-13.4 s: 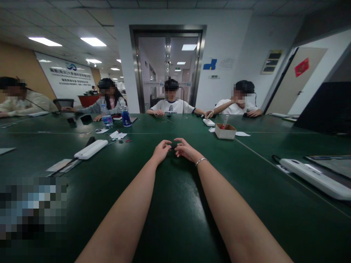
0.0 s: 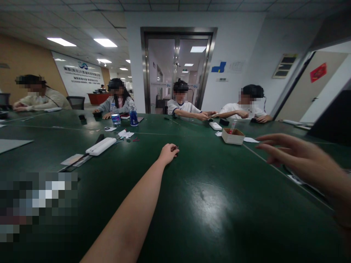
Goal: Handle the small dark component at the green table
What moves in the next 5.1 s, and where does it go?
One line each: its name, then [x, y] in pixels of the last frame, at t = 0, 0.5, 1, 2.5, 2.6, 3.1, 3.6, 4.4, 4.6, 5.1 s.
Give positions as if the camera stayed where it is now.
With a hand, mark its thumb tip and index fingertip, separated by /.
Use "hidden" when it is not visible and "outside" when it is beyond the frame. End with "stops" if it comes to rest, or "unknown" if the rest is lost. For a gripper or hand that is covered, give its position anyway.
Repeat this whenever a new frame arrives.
left hand: [179, 150]/[179, 148] [178, 142]/[177, 142] [176, 146]/[175, 145] stops
right hand: [260, 145]/[253, 142] [179, 145]/[178, 150] [181, 149]/[180, 146] stops

